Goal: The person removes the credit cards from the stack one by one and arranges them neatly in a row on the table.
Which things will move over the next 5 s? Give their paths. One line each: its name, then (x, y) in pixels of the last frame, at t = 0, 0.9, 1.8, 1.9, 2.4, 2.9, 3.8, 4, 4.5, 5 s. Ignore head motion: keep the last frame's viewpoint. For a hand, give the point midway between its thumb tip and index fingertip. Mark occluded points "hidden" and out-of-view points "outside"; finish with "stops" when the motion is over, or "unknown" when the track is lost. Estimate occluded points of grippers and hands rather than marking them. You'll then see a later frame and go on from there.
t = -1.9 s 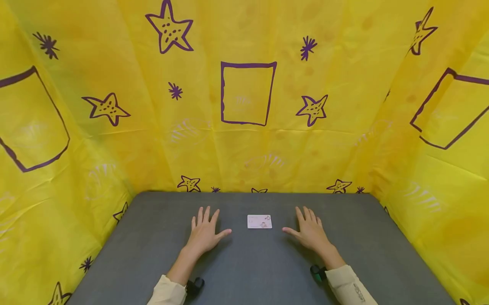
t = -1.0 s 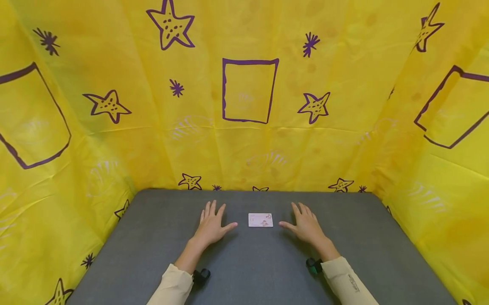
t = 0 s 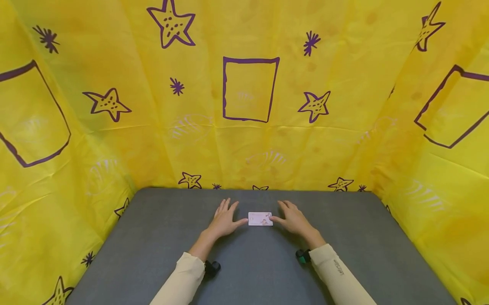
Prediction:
pink credit card: (261, 219) (261, 219) (259, 219) (259, 218) (258, 218) (258, 218) (246, 217) (240, 218) (225, 224) (210, 230)
left hand: (240, 213) (251, 221) (252, 222) (252, 222) (251, 222) (249, 222) (235, 221) (229, 223) (213, 228) (198, 234)
right hand: (273, 211) (262, 219) (262, 223) (263, 223) (263, 223) (261, 224) (250, 223) (244, 224) (228, 230) (214, 236)

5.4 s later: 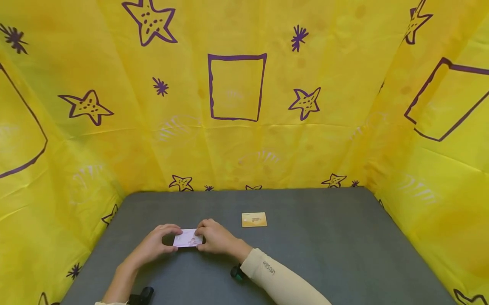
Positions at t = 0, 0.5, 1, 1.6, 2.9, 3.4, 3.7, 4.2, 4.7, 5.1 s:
pink credit card: (188, 238) (178, 242) (174, 245) stops
left hand: (176, 244) (166, 248) (161, 251) (161, 253) (162, 252) (169, 238) (175, 229) (192, 216) (213, 212) (226, 212)
right hand: (192, 244) (181, 248) (176, 252) (177, 253) (178, 253) (187, 242) (199, 234) (218, 219) (231, 210) (242, 210)

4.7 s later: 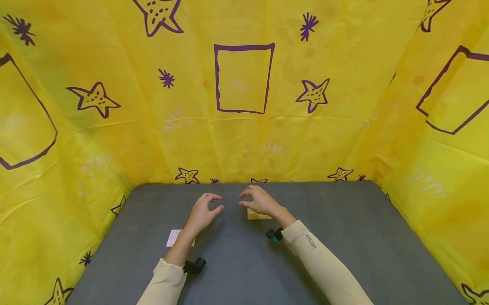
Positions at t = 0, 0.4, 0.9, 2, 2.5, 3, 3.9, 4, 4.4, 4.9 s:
left hand: (219, 205) (232, 205) (242, 208) (252, 215) (251, 217) (252, 217) (251, 216) (251, 217) (249, 217) (246, 218)
right hand: (236, 203) (248, 204) (257, 208) (259, 216) stops

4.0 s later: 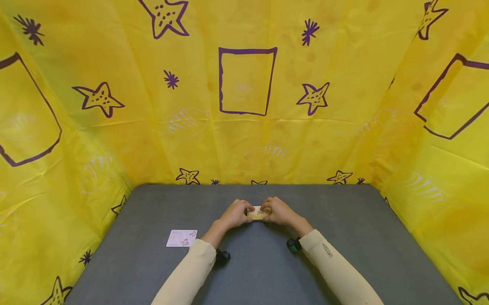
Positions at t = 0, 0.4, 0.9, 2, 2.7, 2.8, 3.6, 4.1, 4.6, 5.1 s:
yellow credit card: (258, 213) (256, 214) (254, 214) (246, 216) (235, 218) (234, 219) (224, 224) (220, 228) (214, 233) (210, 236)
left hand: (251, 218) (249, 217) (247, 218) (237, 218) (226, 220) (225, 221) (214, 227) (208, 231) (202, 236) (200, 240)
right hand: (259, 217) (257, 218) (257, 219) (249, 220) (237, 221) (236, 222) (226, 228) (220, 232) (214, 237) (211, 241)

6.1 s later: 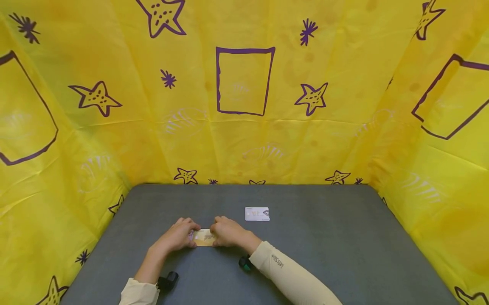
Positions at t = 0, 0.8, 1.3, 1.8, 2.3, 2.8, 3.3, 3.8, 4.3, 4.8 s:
left hand: (194, 241) (194, 241) (199, 235) (212, 224) (229, 217) (240, 213) (249, 216) stops
right hand: (209, 243) (209, 244) (214, 238) (230, 228) (245, 217) (253, 214) (257, 215) stops

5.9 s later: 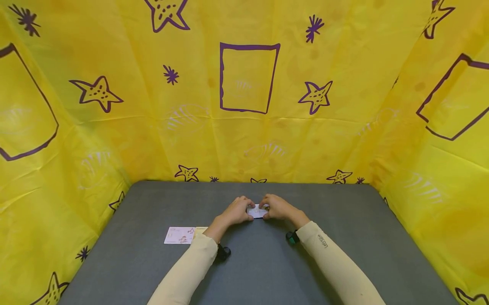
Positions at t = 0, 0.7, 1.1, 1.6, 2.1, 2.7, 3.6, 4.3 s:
white credit card: (258, 211) (257, 211) (256, 211) (256, 211) (256, 212) (252, 215) (243, 222) (238, 228)
left hand: (252, 215) (250, 215) (250, 215) (249, 215) (249, 215) (244, 220) (233, 226) (227, 233)
right hand: (259, 215) (258, 216) (258, 216) (258, 216) (257, 216) (253, 220) (244, 226) (239, 233)

